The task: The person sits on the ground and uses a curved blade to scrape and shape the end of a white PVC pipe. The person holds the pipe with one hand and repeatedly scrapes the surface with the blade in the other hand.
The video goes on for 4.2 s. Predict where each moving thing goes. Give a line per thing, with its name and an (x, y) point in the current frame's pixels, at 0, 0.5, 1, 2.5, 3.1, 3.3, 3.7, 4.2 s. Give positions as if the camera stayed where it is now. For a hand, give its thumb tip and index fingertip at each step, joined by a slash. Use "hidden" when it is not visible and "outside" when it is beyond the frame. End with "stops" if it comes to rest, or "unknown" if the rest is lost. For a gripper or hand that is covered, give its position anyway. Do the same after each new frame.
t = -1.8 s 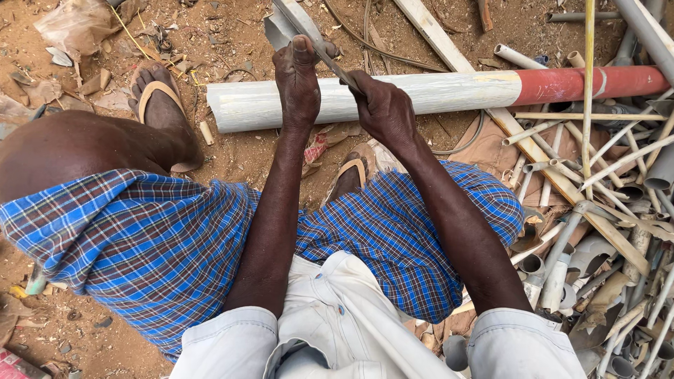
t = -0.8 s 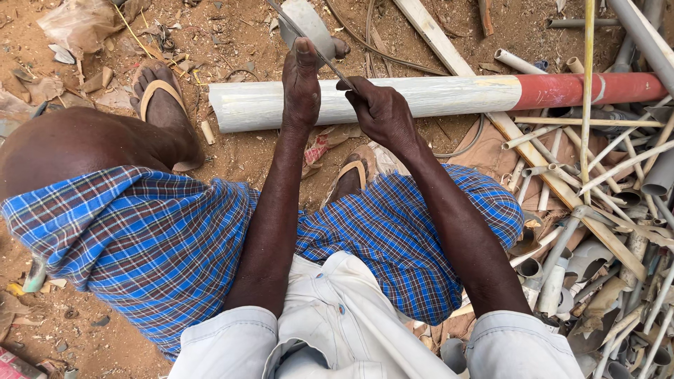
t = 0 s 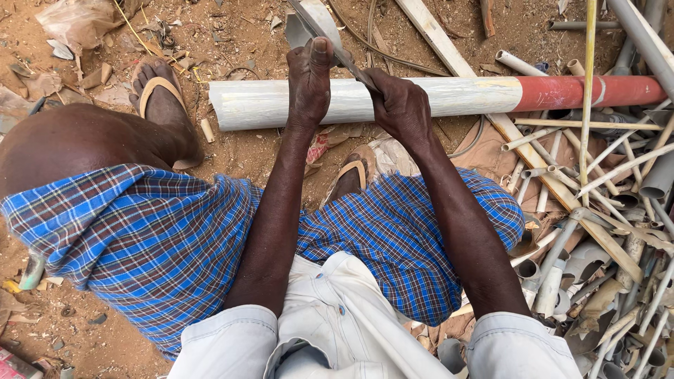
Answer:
curved metal sickle blade: (343, 59) (344, 62) (350, 57) (394, 53) (374, 57) (362, 50) (354, 58) (344, 67)
small curved grey-white PVC pipe piece: (312, 25) (307, 26) (302, 26) (350, 54) (342, 51) (329, 46) stops
left hand: (320, 46)/(340, 57) (324, 47)/(331, 69) (343, 60)/(328, 75) (368, 76)/(365, 64) (353, 63)/(362, 61) (347, 58)/(357, 61) (317, 57)/(351, 66) (317, 50)/(350, 55)
right hand: (367, 87)/(361, 77) (364, 90)/(358, 82) (371, 88)/(367, 79) (376, 73)/(369, 67) (368, 80)/(365, 69) (366, 83)/(364, 75) (367, 92)/(363, 86) (359, 96)/(361, 94)

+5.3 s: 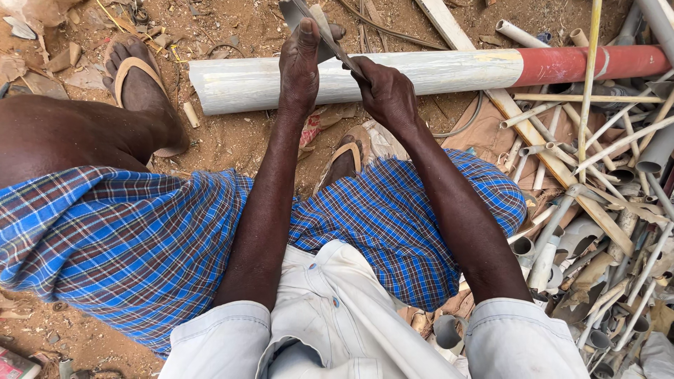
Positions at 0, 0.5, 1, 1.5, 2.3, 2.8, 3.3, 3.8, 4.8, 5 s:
small curved grey-white PVC pipe piece: (309, 23) (306, 18) (309, 22) (307, 17) (300, 19) (296, 17) (292, 16) (301, 18) (311, 22) (310, 22)
left hand: (306, 34)/(336, 36) (310, 27)/(332, 42) (303, 30)/(331, 26) (310, 27)/(331, 31) (293, 26)/(320, 17) (295, 25)/(319, 14) (296, 24)/(313, 13) (293, 25)/(315, 13) (293, 26)/(324, 14) (290, 26)/(322, 12)
right hand: (355, 78)/(351, 67) (376, 66)/(365, 51) (347, 83)/(342, 71) (374, 66)/(366, 54) (360, 82)/(352, 69) (367, 75)/(358, 59) (366, 71)/(358, 58) (359, 79)/(351, 61) (352, 84)/(347, 68) (353, 84)/(346, 69)

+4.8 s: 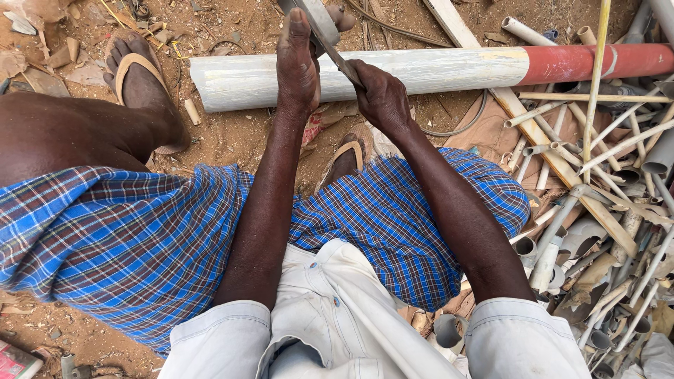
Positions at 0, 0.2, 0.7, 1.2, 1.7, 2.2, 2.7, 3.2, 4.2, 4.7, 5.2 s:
small curved grey-white PVC pipe piece: (313, 18) (312, 18) (302, 14) (310, 20) (306, 19) (305, 20) (303, 19) (307, 22) (304, 22) (299, 17) (307, 23)
left hand: (294, 21)/(326, 9) (292, 22)/(324, 7) (298, 22)/(324, 12) (290, 20)/(327, 13) (291, 21)/(325, 18) (294, 20)/(327, 18) (293, 22)/(323, 24) (295, 21)/(328, 26) (289, 23)/(324, 25) (287, 19)/(311, 28) (288, 22)/(322, 22)
right hand: (355, 81)/(349, 64) (355, 80)/(348, 66) (370, 72)/(360, 57) (355, 81)/(348, 65) (362, 76)/(353, 63) (358, 79)/(351, 64) (367, 73)/(357, 61) (350, 82)/(343, 74) (351, 82)/(345, 69) (361, 68)/(355, 56) (347, 82)/(341, 73)

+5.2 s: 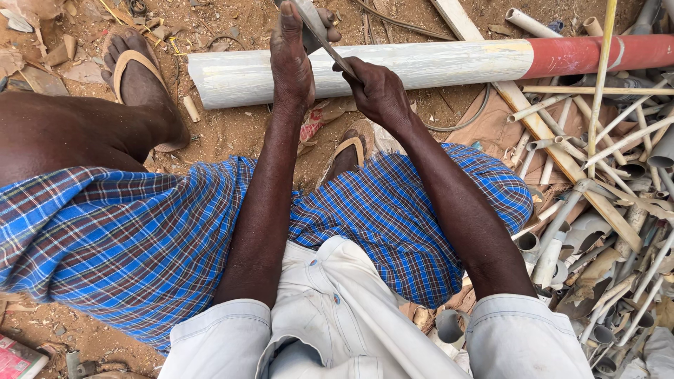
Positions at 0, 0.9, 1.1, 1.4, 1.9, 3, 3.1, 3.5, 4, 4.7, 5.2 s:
curved metal sickle blade: (330, 51) (332, 52) (337, 52) (340, 50) (334, 52) (342, 43) (346, 36) (368, 24) (375, 16) (334, 8) (316, 29)
small curved grey-white PVC pipe piece: (305, 18) (301, 17) (303, 17) (302, 18) (302, 23) (308, 31) (311, 30) (317, 13) (310, 2) (294, 5) (284, 10)
left hand: (285, 17)/(321, 16) (285, 16)/(313, 10) (287, 15)/(313, 10) (288, 14)/(308, 10) (273, 16)/(301, 4) (293, 12)/(312, 19) (288, 12)/(310, 13) (297, 11)/outside (307, 17)/outside (237, 6)/outside outside
right hand: (348, 77)/(341, 68) (355, 73)/(348, 59) (359, 70)/(351, 58) (364, 63)/(357, 52) (358, 70)/(350, 59) (372, 56)/(362, 47) (369, 54)/(361, 41) (353, 34)/(344, 23) (354, 14)/(346, 13) (337, 39)/(328, 29) (344, 68)/(333, 56)

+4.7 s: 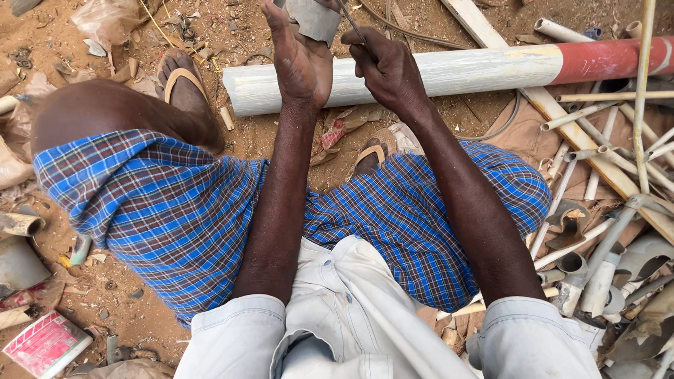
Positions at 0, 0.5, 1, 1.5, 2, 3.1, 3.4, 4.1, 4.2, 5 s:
curved metal sickle blade: (350, 19) (336, 40) (336, 47) (327, 58) (319, 70) (330, 58) (321, 62) (324, 66) (327, 63) (319, 71)
small curved grey-white PVC pipe piece: (313, 18) (305, 22) (305, 27) (307, 35) (304, 38) (311, 29) (305, 43) (316, 49) (317, 47) (311, 52)
left hand: (263, 20)/outside (264, 13)/outside (273, 14)/(310, 6) (273, 19)/(301, 15) (265, 21)/(298, 17) (272, 21)/(313, 18) (270, 21)/(299, 19) (278, 27)/(305, 29) (284, 26)/(307, 30) (276, 26)/(299, 25)
right hand: (353, 46)/(345, 38) (362, 75)/(352, 63) (364, 74)/(356, 64) (340, 93)/(332, 91) (332, 106)/(325, 104) (350, 86)/(344, 82) (360, 76)/(348, 71) (366, 84)/(353, 77) (371, 82)/(358, 75) (353, 97)/(342, 80)

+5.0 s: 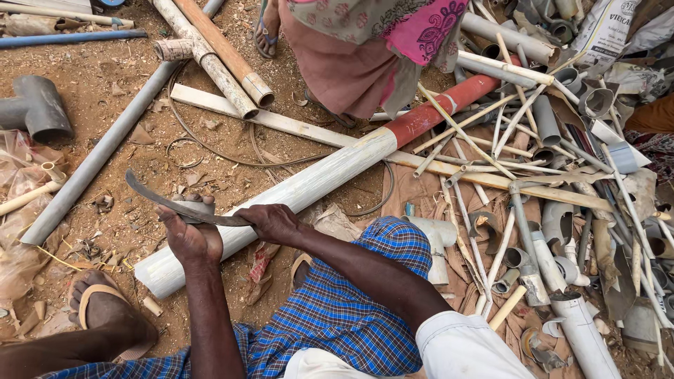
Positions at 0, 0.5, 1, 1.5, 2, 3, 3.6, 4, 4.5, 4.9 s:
curved metal sickle blade: (213, 219) (212, 217) (211, 216) (208, 213) (211, 216) (214, 215) (219, 205) (215, 174) (210, 174) (252, 147)
small curved grey-white PVC pipe piece: (195, 212) (196, 216) (194, 212) (191, 208) (193, 206) (190, 208) (191, 209) (202, 206) (219, 203) (229, 182)
left hand: (155, 212)/(178, 199) (158, 213)/(179, 206) (158, 212)/(179, 204) (150, 215)/(174, 201) (152, 214)/(177, 196) (150, 212)/(178, 196) (162, 210)/(191, 197) (170, 207)/(199, 191) (202, 193)/(221, 193) (182, 197)/(189, 191)
right hand: (251, 221)/(235, 215) (250, 212)/(239, 210) (251, 210)/(237, 208) (249, 210)/(229, 209) (245, 217)/(232, 214) (246, 215)/(234, 212) (252, 199)/(239, 198) (223, 189)/(219, 182) (220, 194)/(212, 190) (235, 165)/(232, 153)

